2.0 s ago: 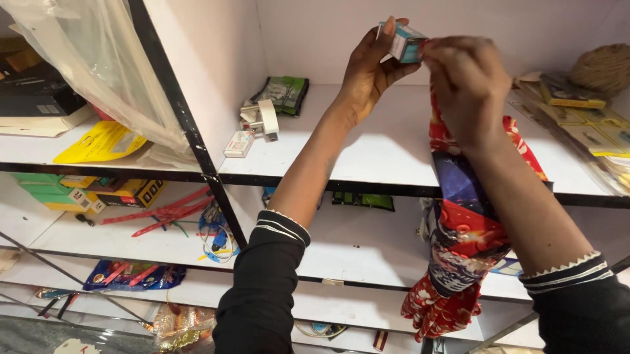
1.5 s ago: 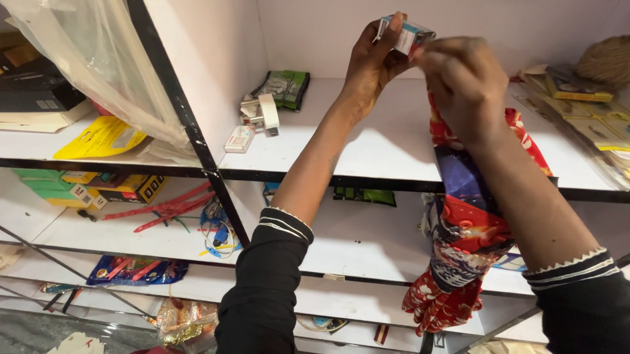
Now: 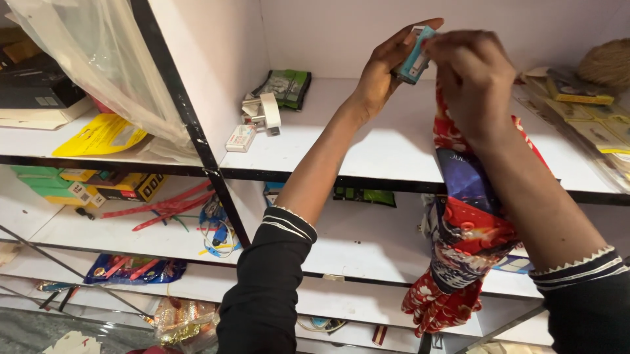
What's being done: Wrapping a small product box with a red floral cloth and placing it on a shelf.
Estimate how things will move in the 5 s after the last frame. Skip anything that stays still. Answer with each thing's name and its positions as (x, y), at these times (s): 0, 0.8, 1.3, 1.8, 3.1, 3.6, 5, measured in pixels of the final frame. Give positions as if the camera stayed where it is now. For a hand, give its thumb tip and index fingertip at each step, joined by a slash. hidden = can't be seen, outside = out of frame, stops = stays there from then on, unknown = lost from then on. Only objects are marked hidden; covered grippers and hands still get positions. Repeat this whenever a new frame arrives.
small teal product box: (415, 54) (411, 45) (414, 49) (415, 48) (422, 43) (423, 42) (413, 52)
left hand: (410, 36)/(437, 27) (427, 59)/(435, 25) (428, 62)/(439, 28) (434, 60)/(438, 30) (426, 59)/(427, 26) (428, 57)/(427, 14) (404, 30)/(431, 25)
right hand: (434, 59)/(427, 58) (441, 58)/(434, 53) (442, 55)/(438, 54) (435, 61)/(432, 54) (436, 66)/(430, 58) (442, 56)/(439, 51) (431, 62)/(422, 54)

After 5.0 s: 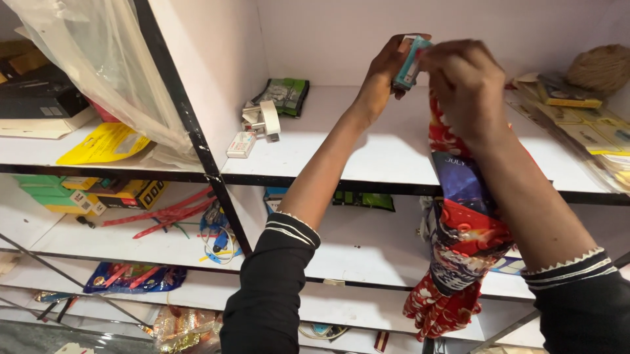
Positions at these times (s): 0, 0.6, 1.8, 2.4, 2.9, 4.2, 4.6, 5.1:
small teal product box: (411, 63) (434, 56) (407, 64) (405, 73) (408, 59) (424, 58) (424, 64) (426, 49)
red floral cloth: (466, 208) (470, 209) (481, 211) (474, 211) stops
left hand: (401, 43)/(427, 38) (437, 31)/(449, 47) (407, 25)/(409, 66) (413, 35)/(409, 74) (399, 24)/(412, 59) (418, 36)/(437, 42) (418, 44)/(435, 49) (425, 40)/(432, 48)
right hand: (427, 73)/(419, 65) (466, 42)/(472, 37) (437, 66)/(432, 61) (431, 77)/(425, 72) (436, 77)/(423, 67) (443, 65)/(436, 60) (433, 76)/(425, 68) (431, 88)/(418, 82)

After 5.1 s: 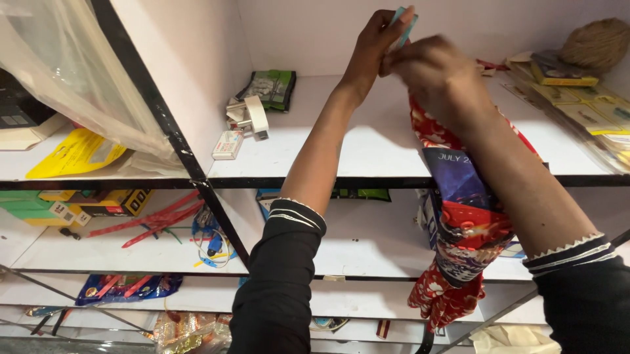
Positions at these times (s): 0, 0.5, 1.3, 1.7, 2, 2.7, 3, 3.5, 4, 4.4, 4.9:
small teal product box: (403, 28) (401, 46) (398, 79) (386, 75) (382, 53) (388, 50) (389, 54) (388, 61) (393, 56) (388, 54) (393, 50)
red floral cloth: (465, 200) (461, 197) (468, 219) (466, 224) (450, 217) (452, 219) (453, 216) (454, 218) (452, 217) (452, 216) (451, 211)
left hand: (401, 17)/(409, 26) (398, 17)/(419, 37) (395, 51)/(407, 78) (375, 45)/(411, 54) (365, 30)/(405, 26) (372, 24)/(413, 31) (376, 27)/(414, 35) (382, 31)/(417, 40) (381, 34)/(404, 43) (377, 29)/(410, 48) (404, 62)/(396, 32)
right hand: (410, 69)/(396, 64) (416, 51)/(410, 43) (416, 93)/(409, 89) (399, 100)/(395, 93) (398, 65)/(398, 57) (395, 76)/(383, 67) (398, 78)/(385, 70) (400, 76)/(390, 67) (406, 74)/(401, 69) (397, 80)/(391, 76) (425, 52)/(428, 47)

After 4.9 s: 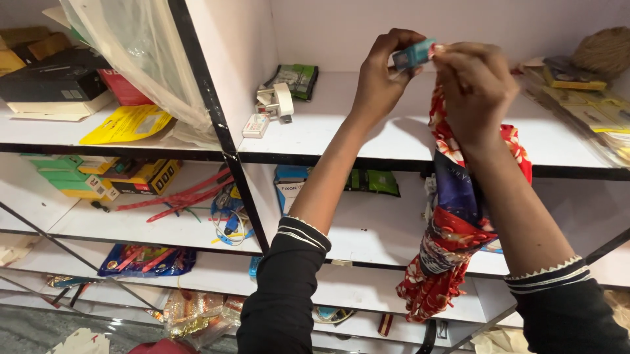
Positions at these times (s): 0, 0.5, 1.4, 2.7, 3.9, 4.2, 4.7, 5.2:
left hand: (424, 66)/(418, 38) (418, 66)/(422, 44) (410, 48)/(422, 35) (421, 34)/(428, 46) (415, 37)/(425, 45) (412, 38)/(426, 46) (415, 42)/(433, 49) (405, 36)/(429, 53)
right hand: (445, 57)/(449, 52) (432, 68)/(431, 64) (430, 77)/(427, 75) (430, 73)/(427, 72) (429, 81)/(423, 76) (426, 79)/(419, 75) (426, 72)/(427, 68) (429, 74)/(427, 70)

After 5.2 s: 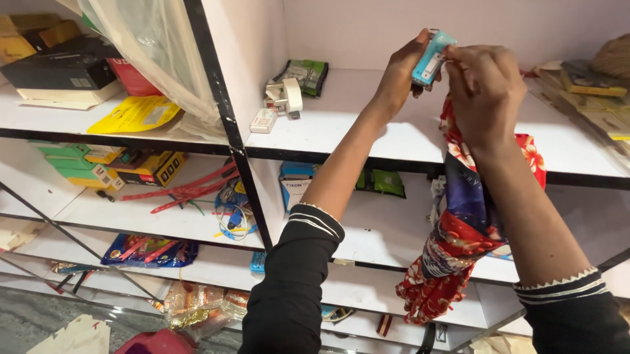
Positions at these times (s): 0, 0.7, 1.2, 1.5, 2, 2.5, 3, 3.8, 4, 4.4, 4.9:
small teal product box: (432, 58) (440, 64) (442, 55) (435, 59) (436, 69) (442, 62) (436, 60) (455, 54) (457, 50) (459, 50) (461, 46)
left hand: (423, 33)/(447, 52) (433, 39)/(453, 54) (445, 43)/(451, 51) (437, 37)/(449, 52) (431, 37)/(450, 63) (439, 41)/(445, 70) (433, 35)/(445, 60) (446, 68)/(453, 35) (446, 64)/(453, 33) (446, 62)/(457, 29) (461, 59)/(456, 22)
right hand: (446, 73)/(445, 68) (446, 70)/(443, 63) (447, 80)/(443, 73) (441, 81)/(443, 79) (450, 75)/(447, 71) (443, 87)/(434, 81) (442, 83)/(435, 80) (464, 62)/(463, 59) (459, 64)/(459, 60) (469, 62)/(467, 59) (496, 48)/(493, 43)

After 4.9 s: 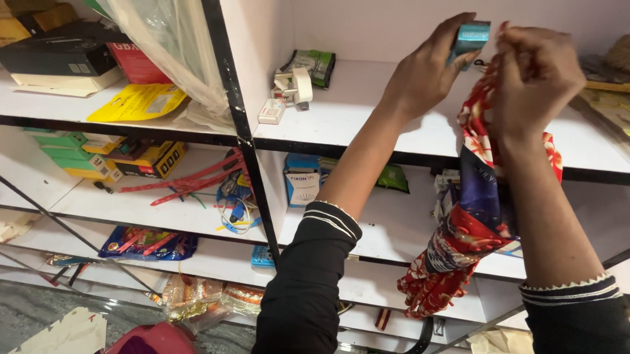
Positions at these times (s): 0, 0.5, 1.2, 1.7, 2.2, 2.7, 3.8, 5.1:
small teal product box: (471, 39) (470, 34) (445, 36) (457, 47) (452, 46) (445, 49) (445, 54) (471, 46)
left hand: (471, 52)/(467, 13) (469, 52)/(467, 4) (463, 36)/(436, 9) (452, 42)/(456, 36) (446, 35)/(456, 42) (437, 36)/(451, 39) (438, 43)/(450, 63) (443, 242)/(420, 219)
right hand: (509, 41)/(506, 36) (493, 53)/(489, 44) (470, 61)/(469, 55) (466, 60)/(464, 55) (463, 66)/(460, 62) (458, 69)/(453, 66) (464, 69)/(466, 62) (458, 70)/(485, 35)

